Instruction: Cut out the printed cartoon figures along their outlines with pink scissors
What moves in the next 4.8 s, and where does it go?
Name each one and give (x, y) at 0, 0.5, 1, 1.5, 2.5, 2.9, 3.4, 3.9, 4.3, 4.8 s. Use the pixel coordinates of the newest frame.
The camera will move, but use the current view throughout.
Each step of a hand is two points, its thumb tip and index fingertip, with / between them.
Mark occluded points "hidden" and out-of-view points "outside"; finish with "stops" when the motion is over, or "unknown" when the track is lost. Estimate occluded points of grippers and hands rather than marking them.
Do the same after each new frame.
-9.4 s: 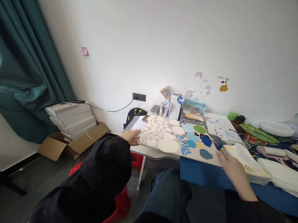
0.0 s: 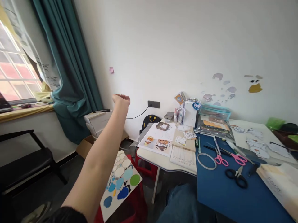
small pink scissors: (219, 157) (219, 157) (219, 157) (219, 157) (219, 157) (219, 156) (217, 151) (207, 139) (198, 128) (215, 127)
left hand: (141, 80)/(140, 80) outside (230, 181)/(233, 175) (182, 135)/(181, 133) (183, 137)/(181, 136) (182, 135)/(182, 135) (182, 134)/(181, 134) (182, 133)/(181, 133) (181, 135)/(180, 134) (193, 131)/(193, 128)
right hand: (134, 187)/(130, 179) (176, 126)/(177, 124) (201, 134)/(201, 131) (207, 135)/(207, 134) (208, 140)/(209, 141) (220, 155)/(221, 157) (216, 155)/(220, 158) (202, 141)/(201, 142) (193, 128)/(193, 127) (210, 125)/(210, 124)

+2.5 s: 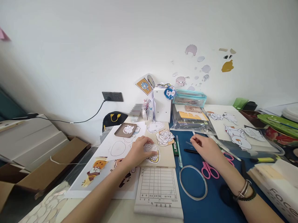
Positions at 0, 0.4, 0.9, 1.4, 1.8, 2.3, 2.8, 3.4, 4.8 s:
small pink scissors: (207, 168) (207, 167) (204, 161) (192, 150) (175, 131) (198, 125) (208, 123) (206, 123) (202, 124)
left hand: (155, 147)/(153, 144) (155, 145)/(154, 144) (153, 143)/(152, 142) (153, 142)/(152, 140) (152, 145)/(151, 141) (169, 132)/(169, 128) (168, 135)/(169, 131) (168, 128)/(167, 126) (167, 131)/(164, 129)
right hand: (189, 142)/(190, 142) (206, 163)/(207, 163) (203, 165)/(207, 168) (184, 152)/(182, 152) (168, 129)/(168, 127) (190, 121)/(189, 120) (198, 117)/(197, 116) (196, 118)/(195, 117) (193, 120)/(192, 118)

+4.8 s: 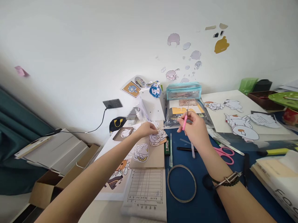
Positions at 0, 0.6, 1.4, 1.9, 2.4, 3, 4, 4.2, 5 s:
small pink scissors: (185, 121) (185, 121) (185, 124) (184, 123) (175, 130) (159, 144) (158, 144) (157, 144) (156, 144)
white cartoon paper cutout: (141, 151) (141, 151) (141, 152) (139, 148) (138, 139) (137, 148) (137, 154) (137, 141) (134, 149)
left hand: (158, 131)/(157, 129) (147, 139)/(147, 138) (143, 146)/(144, 143) (142, 142)/(143, 139) (143, 138)/(144, 137) (144, 148)/(144, 147) (141, 151)/(142, 151) (140, 144)/(142, 146) (142, 144)/(143, 146)
right hand: (177, 117)/(178, 115) (177, 118)/(177, 117) (177, 121)/(178, 120) (176, 122)/(176, 120) (166, 127)/(166, 129) (150, 143)/(151, 143) (149, 143)/(151, 145) (149, 144)/(151, 146) (146, 144)/(154, 146)

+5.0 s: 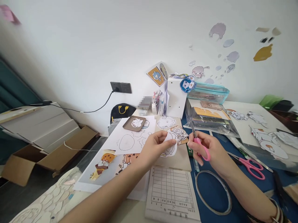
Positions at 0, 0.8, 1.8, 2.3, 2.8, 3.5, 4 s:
small pink scissors: (198, 144) (189, 151) (189, 153) (187, 155) (188, 155) (188, 164) (190, 168)
white cartoon paper cutout: (169, 144) (172, 142) (170, 136) (169, 136) (169, 136) (168, 138) (170, 140)
left hand: (178, 140)/(175, 142) (174, 135)/(165, 143) (174, 134)/(170, 135) (175, 136)/(173, 142) (175, 140)/(168, 149) (175, 144)/(171, 152) (177, 145)/(172, 154)
right hand: (185, 141)/(192, 145) (175, 148)/(176, 155) (176, 155)/(177, 158) (174, 157)/(177, 159) (175, 158)/(177, 158) (176, 170)/(177, 169) (179, 176)/(182, 173)

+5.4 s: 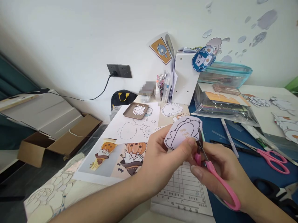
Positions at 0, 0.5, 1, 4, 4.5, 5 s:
small pink scissors: (209, 165) (208, 165) (207, 164) (203, 137) (202, 138) (205, 136)
white cartoon paper cutout: (183, 133) (183, 132) (182, 132) (186, 122) (186, 124) (188, 120)
right hand: (189, 169)/(197, 173) (192, 169)/(196, 172) (192, 168)/(197, 173) (188, 135)/(183, 129) (188, 136)/(183, 131) (190, 133)/(185, 131)

